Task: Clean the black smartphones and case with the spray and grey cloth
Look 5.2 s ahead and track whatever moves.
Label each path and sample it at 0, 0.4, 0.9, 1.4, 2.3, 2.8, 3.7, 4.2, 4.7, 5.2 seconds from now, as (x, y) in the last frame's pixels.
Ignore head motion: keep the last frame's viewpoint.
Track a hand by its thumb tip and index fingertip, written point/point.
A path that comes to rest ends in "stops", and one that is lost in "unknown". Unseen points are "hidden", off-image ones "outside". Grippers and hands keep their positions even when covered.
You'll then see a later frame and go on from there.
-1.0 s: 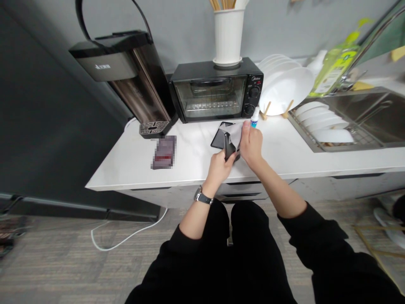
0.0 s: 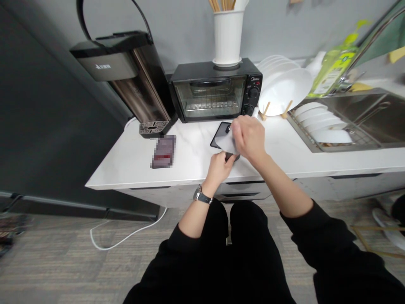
black smartphone: (232, 155) (232, 153) (233, 150) (234, 147) (235, 156) (249, 152) (244, 154) (250, 153) stops
grey cloth: (227, 142) (216, 152) (222, 149) (236, 136) (230, 143) (239, 152) hidden hidden hidden hidden
left hand: (235, 155)/(234, 157) (232, 155)/(233, 149) (235, 155)/(235, 151) (236, 155)/(235, 161) (238, 157)/(237, 160) (232, 159)/(234, 163) (236, 158)/(238, 159) (234, 160)/(237, 161) (234, 162)/(236, 164) (230, 161)/(232, 165)
right hand: (230, 124)/(230, 135) (214, 138)/(221, 145) (223, 135)/(228, 143) (248, 115)/(241, 134) (233, 126)/(240, 141) (238, 146)/(235, 152) (247, 144)/(242, 146) (240, 151)/(234, 149) (235, 159)/(229, 146) (227, 155)/(222, 152)

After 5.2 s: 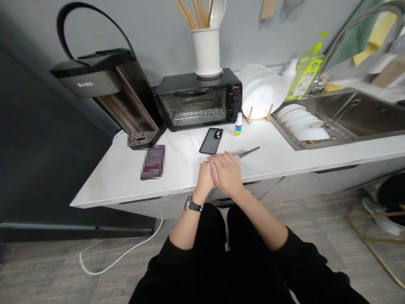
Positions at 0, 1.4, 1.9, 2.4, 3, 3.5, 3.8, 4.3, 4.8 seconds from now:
black smartphone: (240, 155) (240, 155) (242, 156) (239, 155) (236, 154) (242, 152) (223, 152) (225, 146) (224, 158)
grey cloth: hidden hidden hidden (217, 155) (242, 141) (208, 157) (231, 146) (229, 161) hidden
right hand: (215, 160)/(211, 158) (219, 159)/(213, 156) (219, 160)/(214, 154) (218, 160)/(215, 157) (224, 153)/(217, 155) (214, 161)/(209, 155) (230, 145)/(222, 141) (239, 139)/(227, 143) (213, 144)/(213, 145)

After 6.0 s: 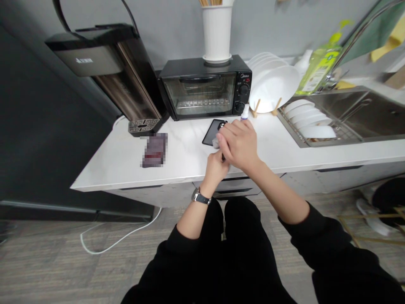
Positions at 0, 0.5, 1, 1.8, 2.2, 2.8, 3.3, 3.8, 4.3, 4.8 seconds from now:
black smartphone: (225, 156) (227, 152) (228, 149) (225, 156) (227, 151) (227, 155) (232, 149) (235, 157) (237, 157) (233, 159)
grey cloth: (218, 142) (223, 141) (227, 138) (217, 146) (226, 142) (227, 142) (234, 137) (244, 146) (244, 151) (247, 153)
left hand: (229, 156)/(230, 158) (230, 156)/(230, 158) (230, 156)/(230, 159) (230, 156)/(230, 159) (231, 155)/(231, 157) (229, 157)/(231, 157) (229, 160)/(230, 149) (237, 161)/(237, 152) (242, 166)/(234, 150) (224, 170)/(225, 148)
right hand: (218, 131)/(222, 141) (227, 130)/(227, 140) (227, 128)/(223, 138) (221, 133)/(220, 141) (232, 129)/(227, 137) (220, 135)/(223, 141) (224, 142)/(222, 140) (240, 137)/(250, 152) (244, 156)/(240, 150) (233, 163)/(231, 150)

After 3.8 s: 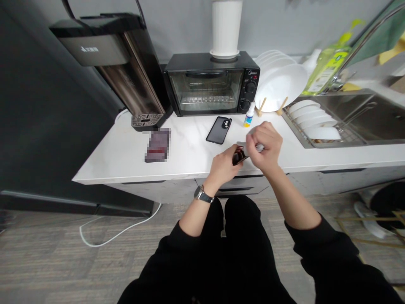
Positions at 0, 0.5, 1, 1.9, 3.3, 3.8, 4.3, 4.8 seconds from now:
grey cloth: (252, 144) (250, 149) (252, 152) (257, 150) (247, 150) (245, 151) (233, 156) (230, 156)
left hand: (242, 159)/(242, 150) (246, 164)/(239, 148) (228, 167)/(230, 145) (229, 168)/(229, 143) (229, 168)/(225, 138) (228, 167)/(225, 138) stops
right hand: (249, 134)/(258, 150) (250, 154)/(245, 148) (238, 160)/(237, 148) (238, 158)/(242, 144) (229, 160)/(236, 145) (225, 165)/(231, 151) (219, 171)/(223, 154) (217, 176)/(220, 156)

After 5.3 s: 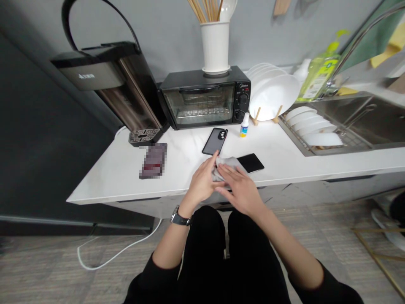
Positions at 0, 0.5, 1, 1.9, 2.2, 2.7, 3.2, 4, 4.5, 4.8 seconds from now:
black smartphone: (242, 165) (243, 164) (234, 168) (233, 168) (242, 166) (242, 165) (236, 163) (231, 158) (237, 155) (233, 158)
grey cloth: (229, 168) (231, 164) (247, 160) (251, 160) (227, 168) (228, 168) (252, 159) (243, 148) (226, 156) (241, 152)
left hand: (225, 181)/(219, 150) (225, 181)/(218, 150) (226, 182)/(218, 149) (227, 182)/(219, 150) (223, 181)/(219, 150) (224, 181)/(218, 150) (227, 172)/(226, 164) (221, 168)/(219, 170) stops
right hand: (217, 187)/(219, 167) (219, 178)/(222, 161) (228, 175)/(234, 157) (229, 174)/(238, 156) (215, 191)/(218, 167) (222, 190)/(218, 170) (247, 166)/(244, 157) (222, 173)/(231, 145) (213, 183)/(228, 151) (219, 175)/(234, 146)

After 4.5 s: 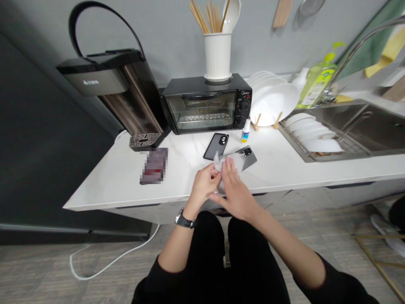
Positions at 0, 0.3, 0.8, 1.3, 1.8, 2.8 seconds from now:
black smartphone: (239, 161) (235, 163) (237, 160) (240, 172) stops
grey cloth: (228, 162) (243, 158) (229, 162) (254, 172) (252, 171) (256, 167)
left hand: (223, 173)/(219, 177) (223, 174)/(221, 176) (224, 173)/(220, 176) (224, 176)/(228, 172) (232, 188)/(231, 175) (231, 188)/(225, 164)
right hand: (215, 189)/(231, 157) (222, 181)/(236, 152) (225, 190)/(232, 159) (256, 172)/(246, 166) (252, 181)/(243, 171) (234, 182)/(243, 163)

